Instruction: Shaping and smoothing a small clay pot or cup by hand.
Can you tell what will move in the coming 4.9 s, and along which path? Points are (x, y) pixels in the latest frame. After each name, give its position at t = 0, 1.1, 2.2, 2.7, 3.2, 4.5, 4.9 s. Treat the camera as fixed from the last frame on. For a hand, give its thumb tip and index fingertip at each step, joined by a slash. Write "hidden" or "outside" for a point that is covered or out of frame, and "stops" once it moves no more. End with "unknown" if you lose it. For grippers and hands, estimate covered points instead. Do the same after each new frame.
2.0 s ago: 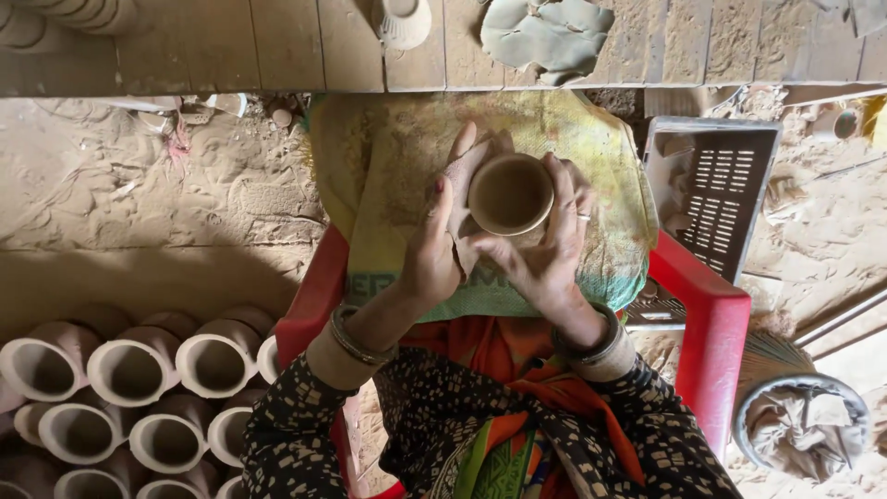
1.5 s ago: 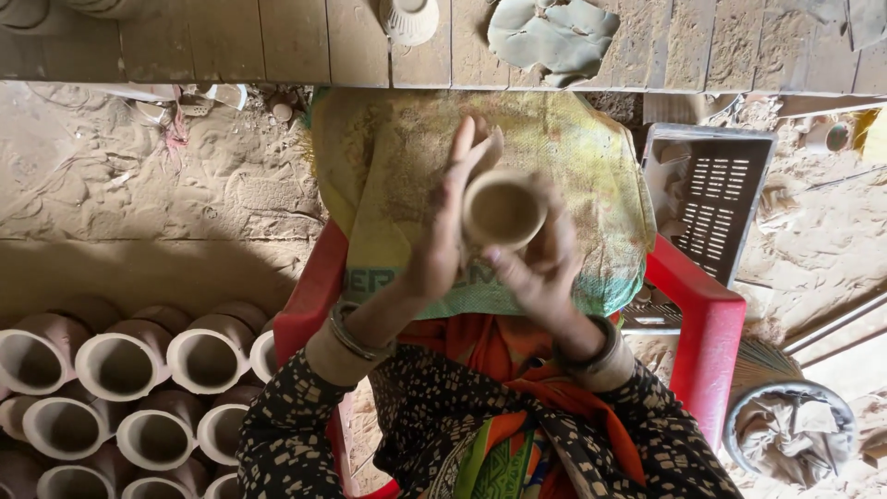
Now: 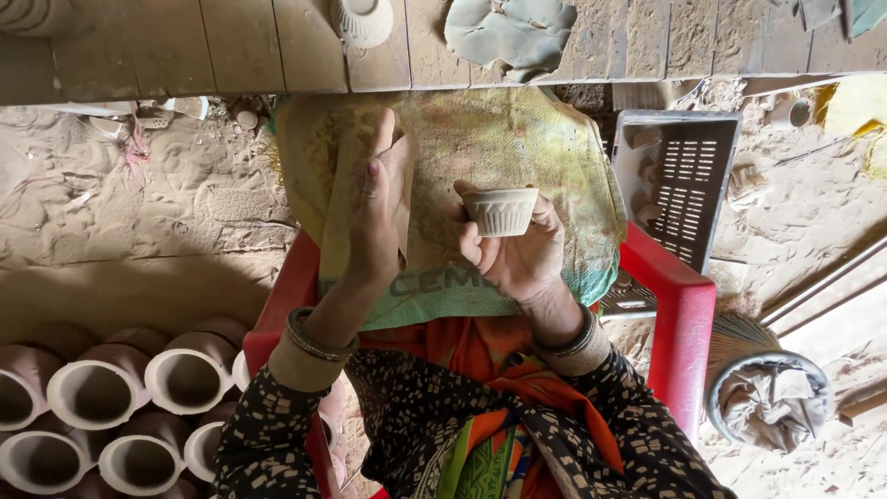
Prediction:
small ribbed clay cup: (500, 211) (535, 198) hidden hidden hidden hidden hidden
small ribbed clay cup: hidden hidden hidden hidden hidden (471, 72) (429, 151)
piece of brown sandpaper: (401, 191) (415, 190) (419, 200) (421, 205) (367, 157) (370, 151) (386, 164)
left hand: (371, 160)/(387, 112) (392, 167)/(406, 133) (404, 179)/(416, 163) (406, 183)/(427, 162) (325, 123)/(355, 97) (323, 113)/(354, 88) (338, 113)/(387, 83)
right hand: (540, 191)/(470, 183) (551, 202)/(513, 163) unknown

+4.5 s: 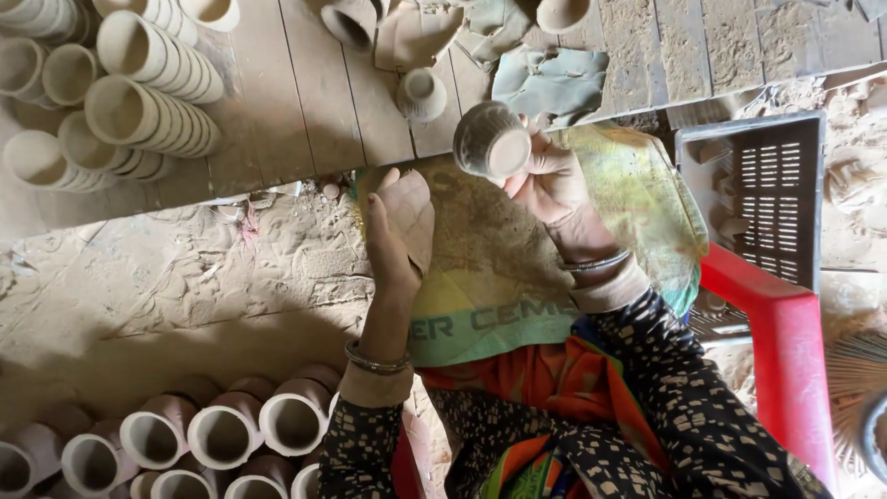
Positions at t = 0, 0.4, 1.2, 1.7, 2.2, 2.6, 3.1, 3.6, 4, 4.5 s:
small ribbed clay cup: (492, 141) (459, 217) (487, 258) (508, 257) (503, 231) (517, 210) (493, 202) (490, 218) (546, 247) hidden
piece of brown sandpaper: (412, 219) (423, 232) (420, 227) (430, 227) (434, 226) (434, 226) (429, 223) (423, 220) (457, 240) (658, 221)
left hand: (369, 195)/(395, 168) (378, 197)/(419, 164) (376, 218)/(422, 172) (382, 214)/(426, 174) (386, 210)/(421, 170) (381, 213)/(410, 169) (379, 210)/(407, 170) (375, 208)/(402, 171) (409, 238)/(444, 172) (722, 308)/(763, 251)
right hand: (526, 153)/(523, 118) (496, 217)/(496, 205) (474, 289)/(480, 228) (491, 294)/(502, 216) (495, 280)/(514, 200) (554, 189)/(482, 192) (538, 196)/(486, 210) (530, 227)/(480, 224) (592, 238)/(538, 212) (670, 237)/(646, 191)

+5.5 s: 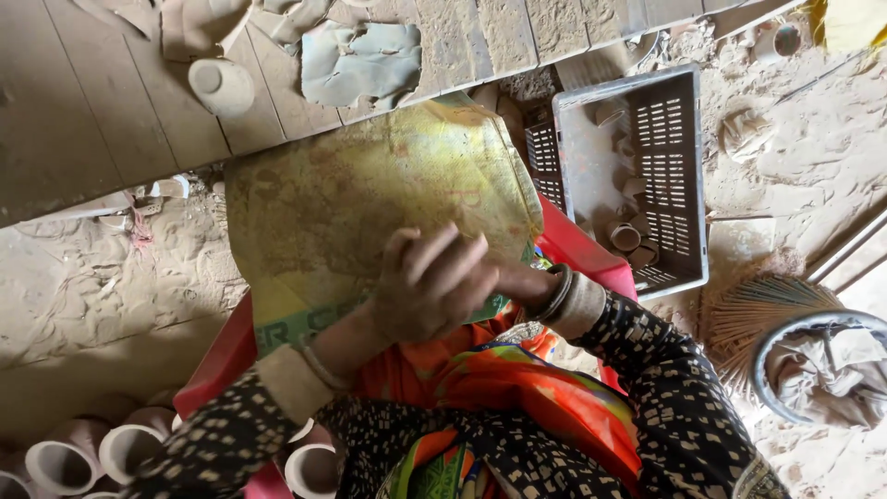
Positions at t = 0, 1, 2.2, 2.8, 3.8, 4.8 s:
piece of brown sandpaper: hidden hidden hidden (429, 222) (381, 241) (445, 229)
left hand: (468, 281)/(472, 255) (485, 292)/(486, 259) (448, 228)/(433, 181) (402, 199)/(412, 174) (352, 220)/(364, 173) (479, 270)/(474, 241)
right hand: (450, 281)/(427, 258) (420, 274)/(423, 246) (438, 247)/(435, 235) (418, 268)/(427, 248) (486, 182)/(447, 203) (477, 200)/(448, 204)

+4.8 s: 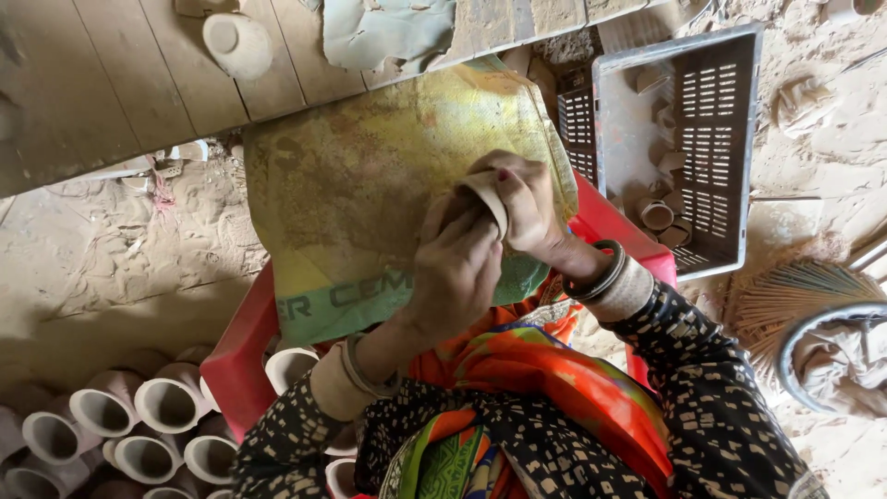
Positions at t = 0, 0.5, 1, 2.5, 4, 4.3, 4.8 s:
small ribbed clay cup: (488, 198) (489, 190) (501, 190) (500, 205) (515, 186) (477, 178) (492, 186)
piece of brown sandpaper: (464, 198) (403, 168) (422, 216) (450, 204) (481, 217) (441, 209) (434, 158)
left hand: (497, 244)/(495, 213) (458, 215)/(473, 188) (424, 248)/(450, 214) (495, 250)/(507, 224) (476, 232)/(493, 228) (483, 222)/(487, 206) (467, 213)/(474, 183)
right hand: (500, 168)/(469, 171) (486, 182)/(482, 150) (483, 188)/(473, 165) (501, 173)/(484, 178) (531, 183)/(499, 165) (495, 145)/(473, 153) (500, 144)/(473, 163)

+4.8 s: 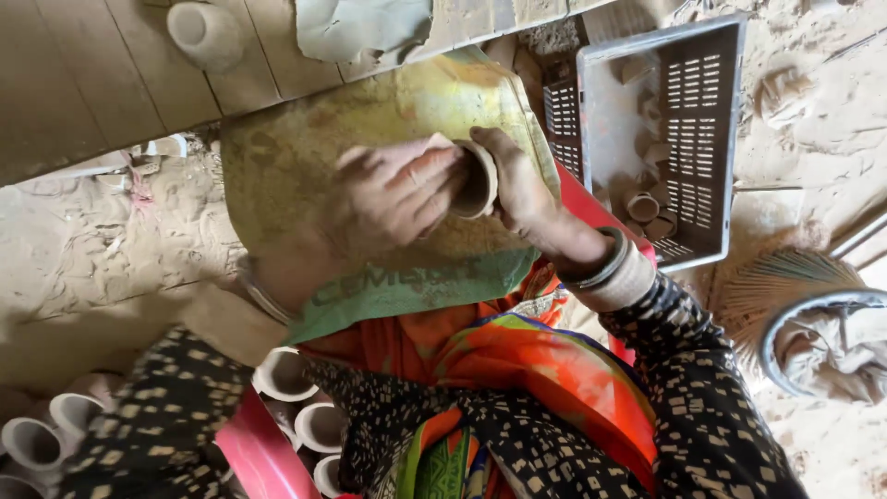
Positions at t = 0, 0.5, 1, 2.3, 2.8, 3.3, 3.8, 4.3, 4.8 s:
small ribbed clay cup: (475, 180) (477, 167) (463, 173) (457, 203) (517, 164) (465, 161) (549, 72) (419, 215) (508, 143)
piece of brown sandpaper: (413, 152) (436, 183) (398, 167) (393, 174) (438, 194) (359, 209) (286, 209) (388, 201) (412, 220)
left hand: (448, 208)/(455, 178) (483, 207)/(484, 167) (454, 208)/(457, 186) (422, 224)/(443, 199) (401, 211)/(406, 183) (328, 211)/(334, 179) (255, 205)/(263, 147) (352, 186)/(370, 159) (374, 208)/(388, 164)
right hand: (482, 137)/(456, 157) (495, 116)/(461, 134) (465, 116)/(446, 148) (443, 179)/(443, 170) (523, 125)/(491, 121) (506, 117)/(469, 114) (532, 112)/(560, 58) (426, 230)/(414, 198) (545, 95)/(485, 123)

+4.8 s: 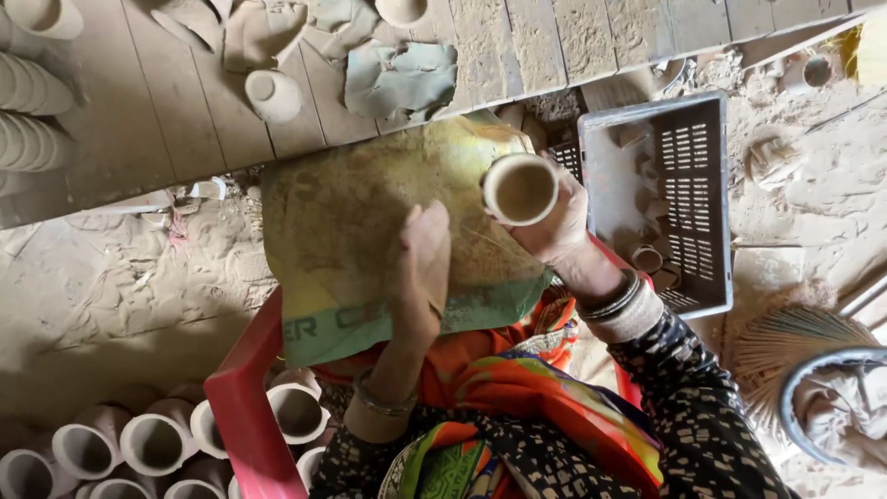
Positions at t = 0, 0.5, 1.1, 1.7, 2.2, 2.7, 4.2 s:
small ribbed clay cup: (521, 190) (494, 227) (505, 224) (507, 217) (513, 226) (526, 228) (522, 214)
piece of brown sandpaper: (434, 254) (456, 221) (387, 252) (471, 240) (472, 230) (479, 229) (484, 213)
left hand: (403, 240)/(415, 205) (442, 243)/(446, 194) (376, 279)/(365, 228) (511, 288)/(523, 245) (526, 273)/(526, 233) (538, 272)/(537, 237) (533, 250)/(542, 233)
right hand: (553, 152)/(501, 173) (515, 176)/(473, 175) (519, 186)/(470, 200) (532, 173)/(478, 198) (533, 187)/(491, 202) (544, 192)/(501, 206) (519, 197)/(510, 186)

